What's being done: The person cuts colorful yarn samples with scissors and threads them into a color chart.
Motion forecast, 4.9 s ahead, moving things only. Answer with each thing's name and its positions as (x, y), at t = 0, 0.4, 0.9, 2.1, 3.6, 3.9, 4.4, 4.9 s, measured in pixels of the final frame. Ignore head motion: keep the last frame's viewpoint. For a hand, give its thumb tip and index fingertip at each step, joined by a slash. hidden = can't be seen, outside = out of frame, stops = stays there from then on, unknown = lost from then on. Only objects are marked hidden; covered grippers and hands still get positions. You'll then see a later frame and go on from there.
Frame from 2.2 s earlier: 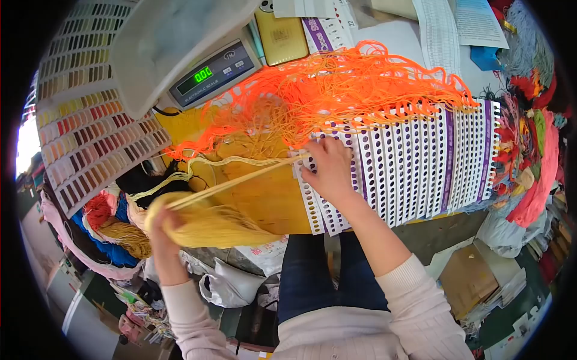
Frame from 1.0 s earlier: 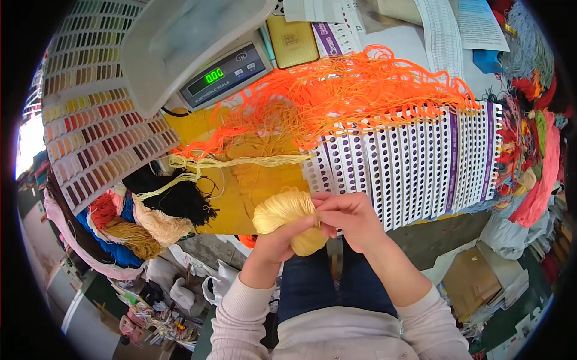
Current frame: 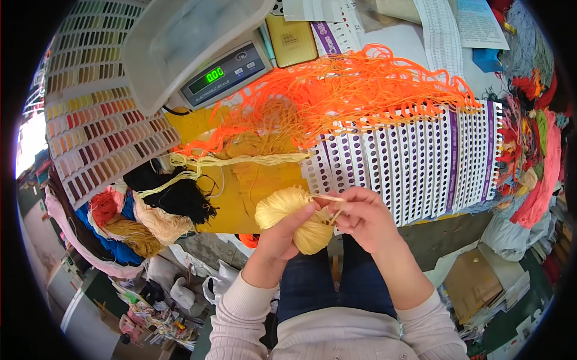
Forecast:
yellow yarn skein: (291, 217) (293, 222) (285, 222) (295, 179) (272, 214) (285, 213) (298, 215) (299, 218)
bunch of yellow yarn strands: hidden hidden (352, 211) (410, 131) (240, 152) stops
left hand: (311, 205)/(326, 195) (311, 209)/(324, 196) (274, 213)/(286, 208) (330, 158)/(331, 156) (269, 191)/(304, 182) (278, 192)/(316, 187) (304, 200)/(332, 194) (315, 203)/(337, 196)
right hand: (342, 204)/(332, 202) (330, 215)/(322, 209) (375, 209)/(374, 199) (340, 175)/(338, 155) (317, 203)/(311, 204) (326, 206)/(320, 206) (338, 213)/(332, 212) (345, 210)/(338, 210)

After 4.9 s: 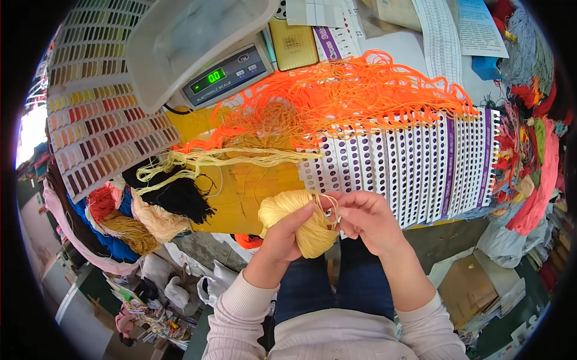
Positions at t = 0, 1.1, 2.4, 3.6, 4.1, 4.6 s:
yellow yarn skein: (296, 219) (299, 219) (292, 179) (215, 236) (145, 284) (311, 191)
bunch of yellow yarn strands: hidden hidden (424, 129) (233, 179) (268, 164) hidden
left hand: (311, 205)/(333, 199) (319, 206)/(335, 195) (336, 160)/(335, 160) (151, 205)/(155, 202) (132, 251)/(136, 238) (376, 190)/(389, 177)
right hand: (340, 213)/(334, 212) (341, 211)/(333, 207) (354, 162)/(355, 152) (342, 165)/(345, 140) (378, 224)/(367, 200) (394, 196)/(385, 196)

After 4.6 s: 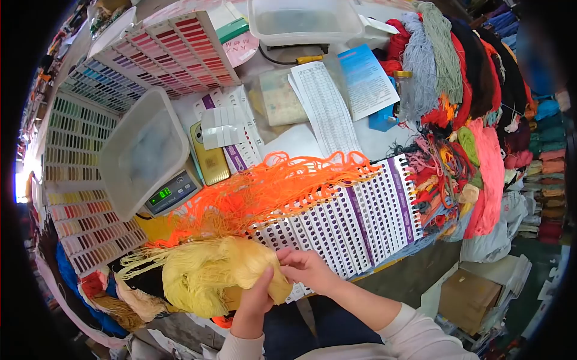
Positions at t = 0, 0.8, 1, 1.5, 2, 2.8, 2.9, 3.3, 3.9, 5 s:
yellow yarn skein: (224, 271) (229, 271) (228, 268) (227, 269) (230, 270) (207, 261) (211, 258) (213, 258) (212, 258) (225, 266)
bunch of yellow yarn strands: hidden hidden hidden hidden hidden (341, 201) (336, 203) (332, 204) (307, 217) (216, 233)
left hand: (263, 265)/(282, 254) (286, 269)/(294, 259) (284, 270)/(293, 261) (284, 271)/(292, 262) (282, 271)/(292, 263) (250, 249)/(251, 246) (266, 241)/(262, 239) (267, 238)/(266, 236) (218, 254)/(220, 251) (261, 263)/(276, 256)
right hand: (283, 266)/(278, 267) (298, 273)/(291, 272) (300, 273)/(292, 272) (297, 276)/(292, 273) (295, 276)/(293, 277) (291, 236)/(291, 233) (279, 238)/(279, 234) (278, 250)/(272, 236) (272, 244)/(269, 228) (278, 265)/(272, 264)

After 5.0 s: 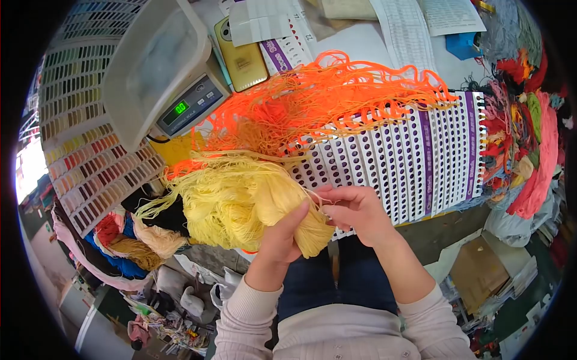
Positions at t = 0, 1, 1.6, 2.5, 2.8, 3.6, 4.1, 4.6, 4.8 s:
yellow yarn skein: (254, 203) (252, 201) (256, 199) (219, 226) (245, 170) (247, 165) (209, 200) (244, 183) (246, 183)
bunch of yellow yarn strands: hidden hidden hidden (484, 142) (424, 122) (402, 128) (244, 174) hidden hidden
left hand: (306, 203)/(326, 192) (295, 201)/(323, 190) (312, 206)/(322, 194) (162, 225)/(168, 218) (324, 157)/(318, 152) (297, 166)/(305, 160) (145, 204)/(152, 194) (294, 188)/(319, 177) (298, 194)/(321, 185)
right hand: (328, 206)/(320, 203) (328, 203)/(321, 202) (334, 205)/(327, 203) (532, 157)/(527, 149) (343, 155)/(342, 152) (340, 163)/(337, 152) (329, 165)/(330, 141) (322, 200)/(317, 197) (331, 199)/(324, 199)

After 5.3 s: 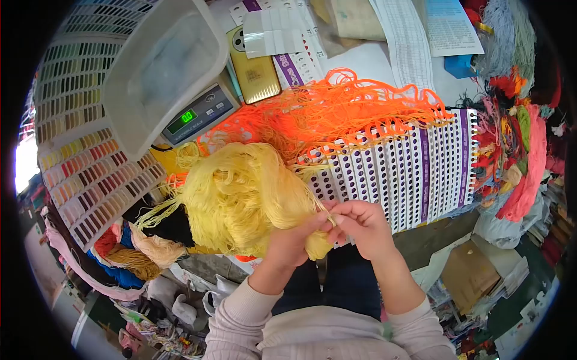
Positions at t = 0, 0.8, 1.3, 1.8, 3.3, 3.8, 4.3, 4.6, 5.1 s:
yellow yarn skein: (251, 198) (251, 214) (263, 220) (276, 214) (271, 187) (244, 209) (243, 239) (286, 206) (291, 204)
bunch of yellow yarn strands: hidden hidden hidden hidden (410, 141) (292, 187) (280, 174) hidden hidden
left hand: (319, 212)/(331, 204) (310, 219)/(334, 211) (321, 227)/(347, 216) (338, 224)/(354, 212) (331, 180)/(336, 177) (206, 216)/(212, 215) (226, 255)/(231, 234) (333, 203)/(354, 191) (351, 207)/(364, 198)
right hand: (338, 214)/(328, 217) (348, 226)/(340, 230) (352, 236)/(345, 231) (371, 223)/(369, 222) (360, 172)/(358, 162) (346, 175)/(345, 159) (349, 181)/(350, 162) (361, 205)/(359, 204) (377, 209)/(369, 212)

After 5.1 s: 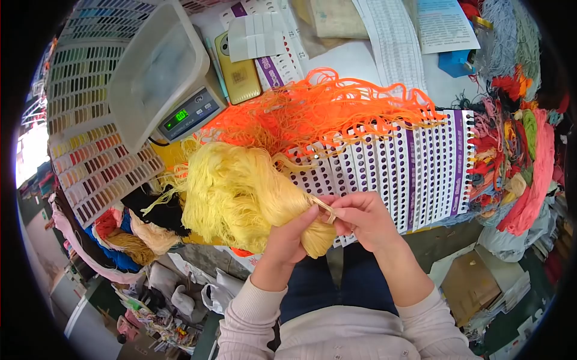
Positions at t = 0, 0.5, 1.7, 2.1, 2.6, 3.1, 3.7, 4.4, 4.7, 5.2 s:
yellow yarn skein: (252, 198) (250, 197) (220, 214) (251, 176) (256, 175) (262, 174) (257, 201) (274, 199) (270, 199) (267, 200)
bunch of yellow yarn strands: hidden hidden (464, 156) (408, 132) (409, 133) (406, 136) (277, 156) hidden hidden hidden
left hand: (313, 206)/(330, 198) (304, 203)/(329, 197) (153, 223)/(157, 211) (331, 168)/(325, 165) (330, 165)/(328, 160) (319, 172)/(320, 169) (276, 205)/(299, 193) (326, 202)/(339, 192) (323, 202)/(337, 192) (319, 203)/(334, 191)
right hand: (338, 210)/(330, 213) (339, 203)/(326, 208) (530, 162)/(531, 157) (348, 168)/(351, 162) (342, 179)/(341, 163) (343, 173)/(342, 156) (340, 189)/(340, 178) (353, 203)/(346, 206) (350, 208)/(345, 206) (348, 206)/(338, 206)

